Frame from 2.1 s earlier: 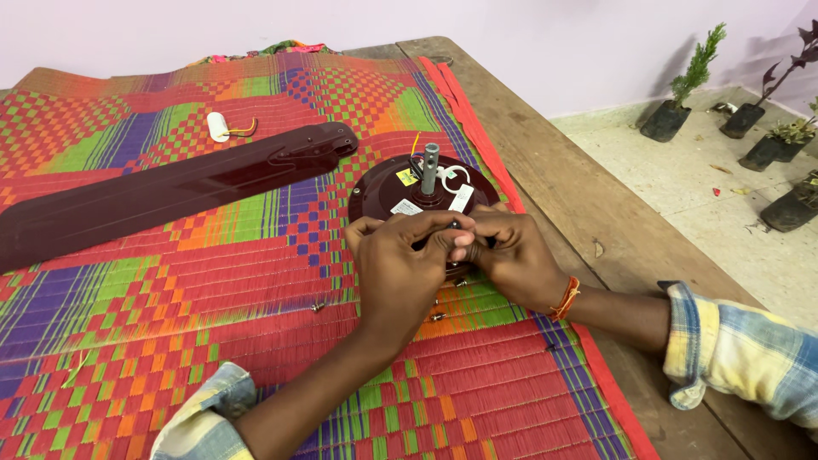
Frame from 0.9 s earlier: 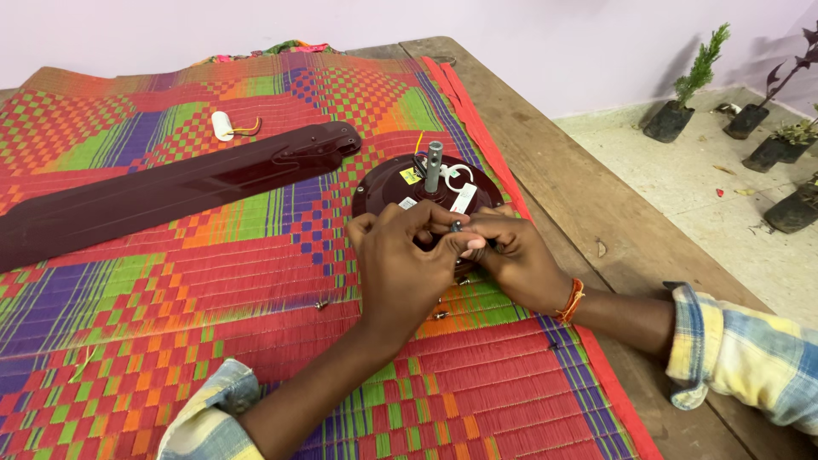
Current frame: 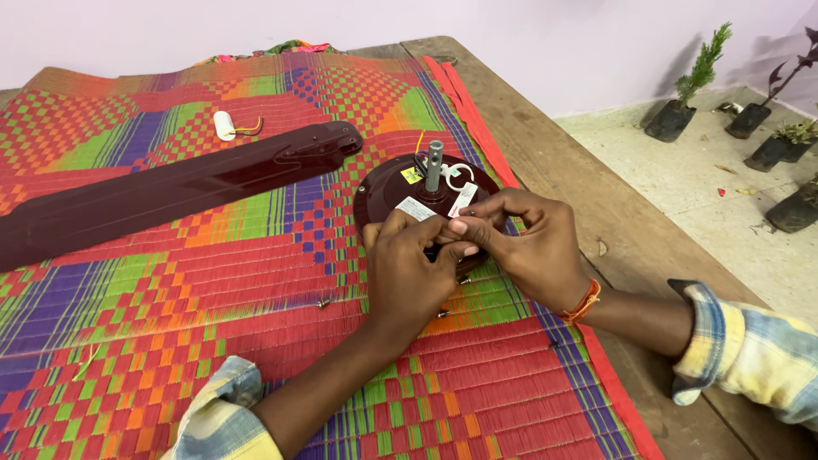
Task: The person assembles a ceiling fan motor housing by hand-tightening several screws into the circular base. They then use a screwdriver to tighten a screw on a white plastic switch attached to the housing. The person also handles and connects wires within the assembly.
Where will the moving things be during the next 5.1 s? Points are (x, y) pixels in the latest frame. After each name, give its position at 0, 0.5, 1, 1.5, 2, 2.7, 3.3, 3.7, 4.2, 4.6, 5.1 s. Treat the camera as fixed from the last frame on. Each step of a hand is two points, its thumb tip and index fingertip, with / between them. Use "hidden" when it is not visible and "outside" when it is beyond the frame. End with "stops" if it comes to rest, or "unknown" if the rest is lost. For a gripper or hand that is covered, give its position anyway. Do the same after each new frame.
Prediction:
maroon fan motor housing: (427, 202) (427, 202) (429, 205) (428, 204) (428, 205) (433, 208) (438, 213) (438, 216) stops
small screwdriver: (469, 215) (468, 221) (465, 218) (469, 225) (465, 216) (494, 191) (512, 174) (509, 172) hidden hidden hidden
left hand: (476, 243)/(458, 237) (479, 246)/(457, 246) (477, 247)/(457, 242) (479, 249)/(455, 243) (479, 249)/(458, 241) (467, 238)/(466, 239) (406, 212)/(357, 191) (497, 290)/(431, 253) (427, 227)/(368, 198) (431, 237)/(356, 210) (485, 287)/(403, 230)
right hand: (462, 224)/(464, 222) (474, 224)/(462, 221) (459, 227)/(462, 219) (480, 221)/(460, 222) (469, 222)/(466, 215) (517, 181)/(495, 195) (513, 173)/(503, 186) (512, 172)/(500, 179) stops

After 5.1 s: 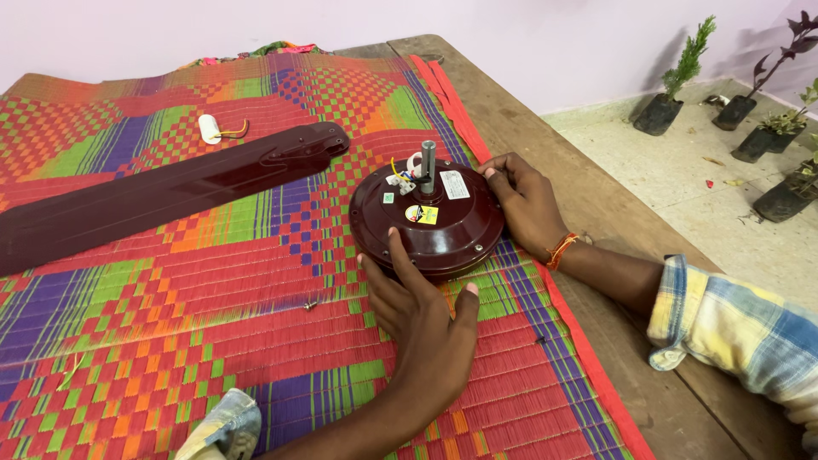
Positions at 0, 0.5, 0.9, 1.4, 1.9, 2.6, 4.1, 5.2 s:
small screwdriver: hidden (498, 173) (512, 176) (491, 199) (470, 217) (470, 216) (458, 223) (458, 223)
left hand: (469, 285)/(385, 229) (465, 289)/(383, 231) (448, 268)/(376, 217) (451, 257)/(376, 215) (452, 254)/(449, 211) (451, 252)/(454, 211) (459, 245)/(450, 239) (460, 247)/(447, 239)
right hand: (490, 170)/(482, 172) (491, 173)/(486, 175) (500, 177)/(500, 181) (493, 206)/(480, 189) (470, 224)/(451, 206) (468, 225)/(459, 208) (453, 231)/(458, 220) (455, 237)/(447, 219)

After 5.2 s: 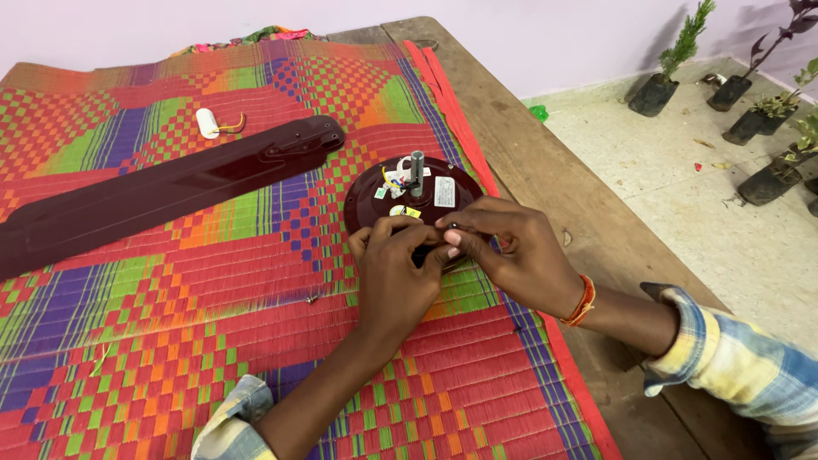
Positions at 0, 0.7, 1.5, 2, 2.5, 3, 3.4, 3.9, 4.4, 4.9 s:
maroon fan motor housing: (414, 207) (414, 209) (413, 209) (418, 214) (419, 213) (424, 215) (433, 217) (441, 220) (431, 211) (431, 211)
small screwdriver: (454, 226) (447, 227) hidden hidden hidden hidden hidden hidden (467, 223) (467, 200)
white plastic wire connector: (396, 179) (396, 179) (396, 179) (396, 179) (396, 179) (396, 179) (413, 191) (411, 200) (416, 218) (416, 206)
left hand: (456, 247)/(443, 239) (450, 250)/(444, 244) (457, 260)/(445, 233) (383, 211)/(342, 182) (447, 261)/(379, 223) (477, 299)/(474, 259) (428, 223)/(399, 166) (428, 218)/(412, 178) (407, 216)/(414, 202) (411, 212)/(419, 198)
right hand: (451, 239)/(443, 222) (451, 238)/(443, 223) (470, 218)/(455, 221) (491, 179)/(486, 192) (498, 176)/(492, 181) (504, 174)/(496, 184) (496, 179)/(496, 186) (499, 176)/(499, 181) (467, 233)/(472, 223) (481, 203)/(466, 195)

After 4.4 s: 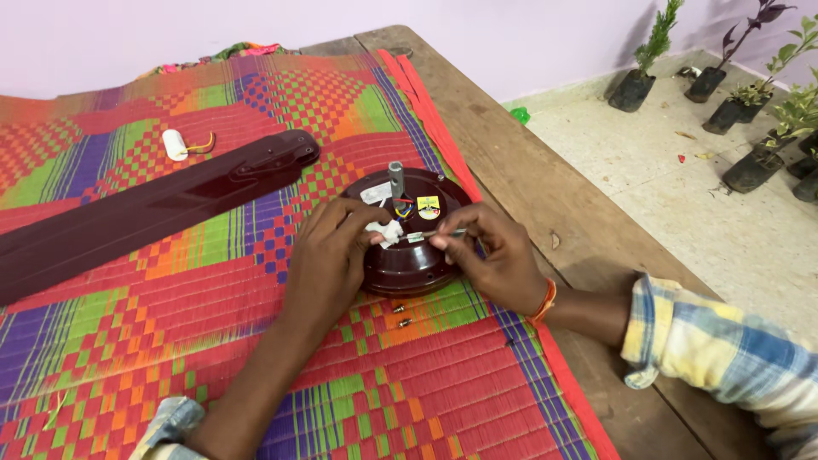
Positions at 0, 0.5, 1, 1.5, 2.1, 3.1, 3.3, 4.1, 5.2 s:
small screwdriver: (441, 234) (436, 211) (437, 226) (433, 230) (431, 232) (430, 236) (428, 237) (435, 236) (428, 237)
left hand: (377, 231)/(384, 216) (381, 226)/(389, 211) (393, 230)/(391, 215) (393, 233)/(392, 216) (393, 235)/(393, 216) (393, 242)/(395, 218) stops
right hand: (442, 244)/(446, 233) (451, 213)/(435, 206) (444, 232)/(443, 224) (431, 236)/(433, 227) (429, 240)/(431, 228) (429, 246)/(429, 235) stops

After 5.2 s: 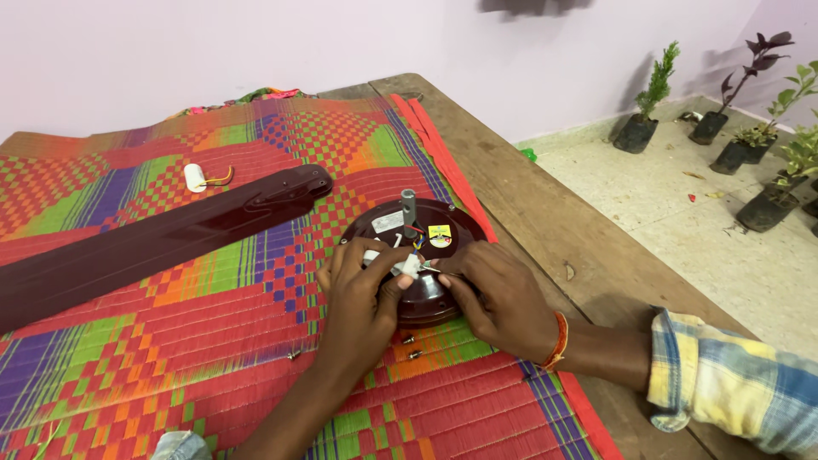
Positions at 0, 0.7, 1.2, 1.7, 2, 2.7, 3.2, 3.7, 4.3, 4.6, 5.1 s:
small screwdriver: (444, 271) (457, 283) (454, 269) (451, 269) (451, 268) (452, 276) (461, 263) (443, 269) (444, 269) (447, 268) (453, 267)
right hand: (447, 279)/(447, 273) (443, 288)/(448, 279) (448, 272)/(446, 262) (444, 273)/(444, 262) (445, 272)/(445, 260) (449, 280)/(447, 276) (468, 262)/(442, 249) (444, 275)/(446, 267) (441, 275)/(439, 262) stops

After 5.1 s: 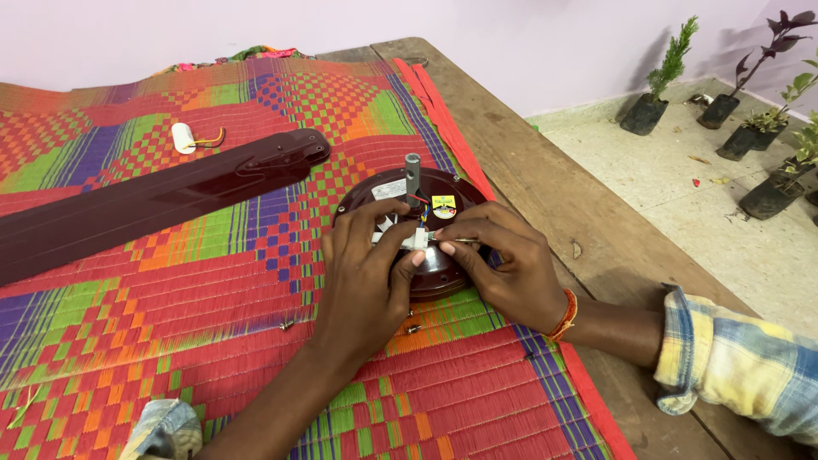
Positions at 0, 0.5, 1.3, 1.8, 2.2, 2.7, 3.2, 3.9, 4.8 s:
left hand: (422, 253)/(416, 227) (425, 256)/(411, 219) (422, 255)/(427, 238) (412, 241)/(412, 234) (416, 245)/(416, 220) (418, 244)/(415, 224) (416, 246)/(416, 225) (404, 246)/(404, 203) (414, 245)/(407, 221)
right hand: (448, 248)/(443, 236) (446, 251)/(446, 240) (440, 254)/(453, 238) (441, 255)/(441, 240) (449, 244)/(446, 227) (447, 244)/(444, 230) (449, 243)/(443, 229) (453, 237)/(447, 226) (451, 242)/(461, 243)

